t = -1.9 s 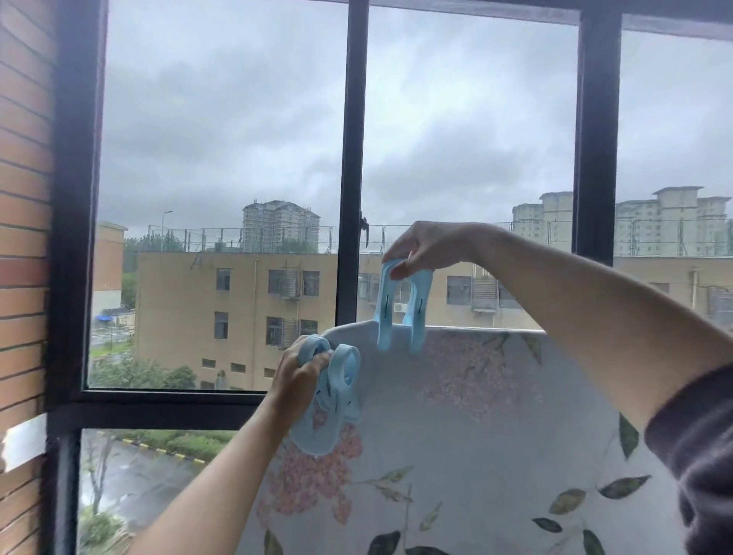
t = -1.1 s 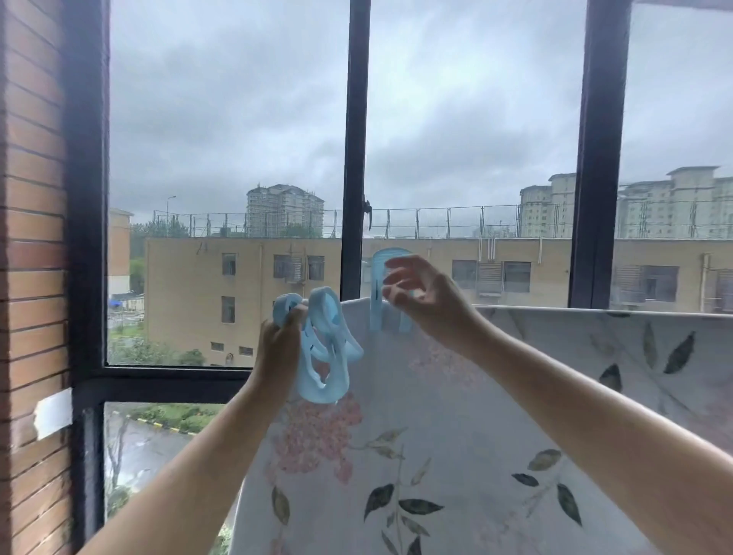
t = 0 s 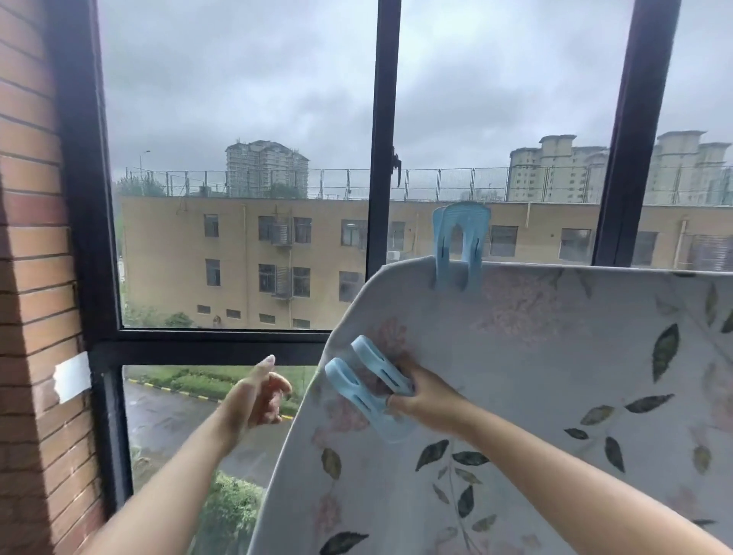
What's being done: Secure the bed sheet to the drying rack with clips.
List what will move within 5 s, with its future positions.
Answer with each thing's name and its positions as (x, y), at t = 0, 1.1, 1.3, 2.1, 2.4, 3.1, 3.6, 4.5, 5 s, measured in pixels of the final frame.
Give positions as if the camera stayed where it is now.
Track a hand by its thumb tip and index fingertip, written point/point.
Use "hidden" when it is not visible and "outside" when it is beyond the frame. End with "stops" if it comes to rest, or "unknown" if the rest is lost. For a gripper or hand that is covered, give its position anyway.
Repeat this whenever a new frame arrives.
large light blue plastic clip: (373, 389) (356, 402) (355, 411) (332, 399) (328, 402) (332, 362) (354, 353) (513, 429) (521, 480)
white floral bed sheet: (527, 412) (543, 453) (543, 458) (513, 448) (497, 447) (458, 423) (472, 423) (573, 445) (573, 445)
left hand: (286, 364)/(292, 395) (372, 419)/(364, 430) (339, 414)/(331, 414) (303, 450)/(308, 486) (242, 399)/(272, 400) (174, 247)/(201, 250) (189, 264)/(197, 269) (401, 414)/(410, 355) (439, 494)/(444, 452)
right hand: (383, 401)/(377, 368) (367, 414)/(356, 393) (369, 419)/(353, 400) (346, 412)/(337, 399) (341, 417)/(334, 404) (340, 375)/(333, 360) (364, 365)/(354, 342) (529, 450)/(521, 415) (541, 501)/(542, 474)

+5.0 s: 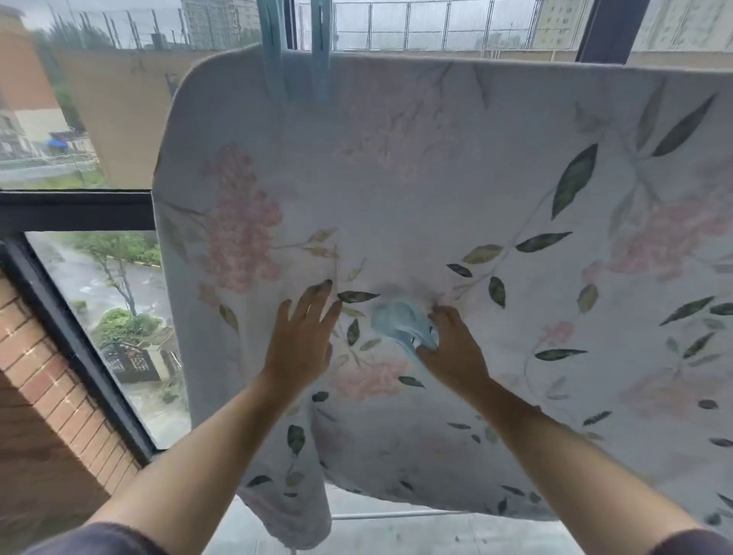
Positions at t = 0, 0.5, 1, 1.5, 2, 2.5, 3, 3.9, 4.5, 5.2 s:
large light blue plastic clip: (405, 327) (446, 400) (542, 423) (603, 358) (635, 323) outside outside outside outside outside
white floral bed sheet: (470, 292) (470, 292) (470, 292) (525, 283) (557, 268) (503, 270) (503, 270) (609, 277) (611, 281) (589, 302)
left hand: (315, 340)/(327, 304) (382, 397)/(377, 377) (519, 416)/(515, 395) (497, 356)/(483, 341) (528, 317)/(522, 312) (631, 320)/(628, 299) outside outside outside outside
right hand: (419, 344)/(427, 322) (452, 409)/(463, 399) (555, 434)/(554, 411) (623, 364)/(621, 348) (655, 337)/(660, 314) outside outside outside outside outside

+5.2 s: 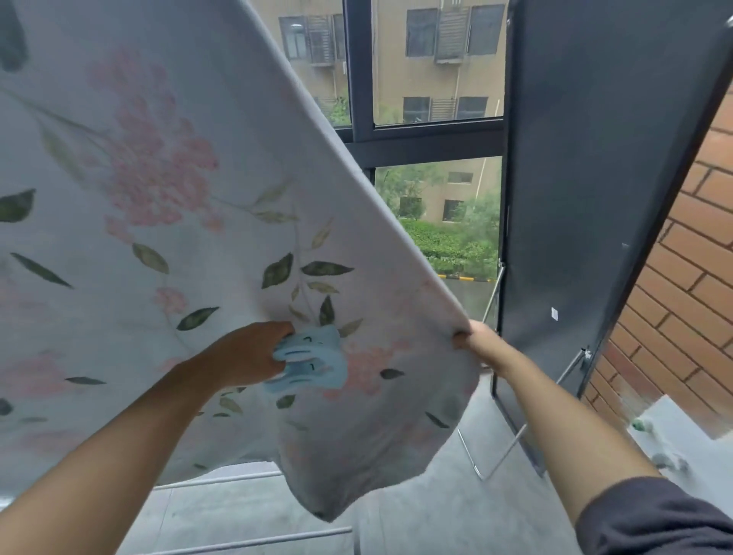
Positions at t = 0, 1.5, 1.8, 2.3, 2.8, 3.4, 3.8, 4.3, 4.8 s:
large light blue plastic clip: (306, 362) (326, 298) (320, 273) (316, 202) (311, 195) (269, 89) outside outside outside
white floral bed sheet: (206, 275) (229, 260) (237, 261) (248, 249) (229, 244) (172, 210) stops
left hand: (286, 357)/(291, 345) (299, 301)/(327, 276) (292, 271)/(300, 258) (290, 202)/(301, 150) (282, 200)/(275, 172) (223, 95)/(223, 86) (87, 17)/(85, 17) outside outside
right hand: (452, 350)/(438, 339) (492, 212)/(468, 210) (563, 135)/(540, 129) outside (535, 58)/(528, 36) outside outside outside outside

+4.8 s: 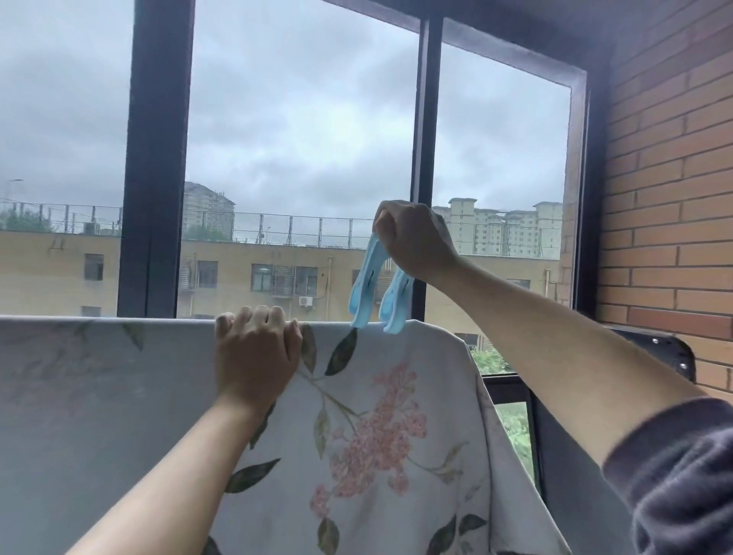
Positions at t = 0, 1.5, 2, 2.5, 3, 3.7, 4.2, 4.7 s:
large light blue plastic clip: (386, 278) (390, 306) stops
white floral bed sheet: (252, 441) (252, 441) (258, 444) (286, 458) (237, 477) (151, 532) (151, 532) (189, 526)
left hand: (288, 322)/(271, 340) (290, 316)/(274, 341) (298, 374)/(286, 326) (363, 467)/(358, 422) (342, 495)/(351, 438) outside/(261, 550) outside outside
right hand: (385, 212)/(381, 234) (431, 306)/(430, 334) (446, 404)/(448, 408) (567, 417)/(555, 422) (534, 434)/(517, 434) outside/(385, 514) outside outside/(480, 554)

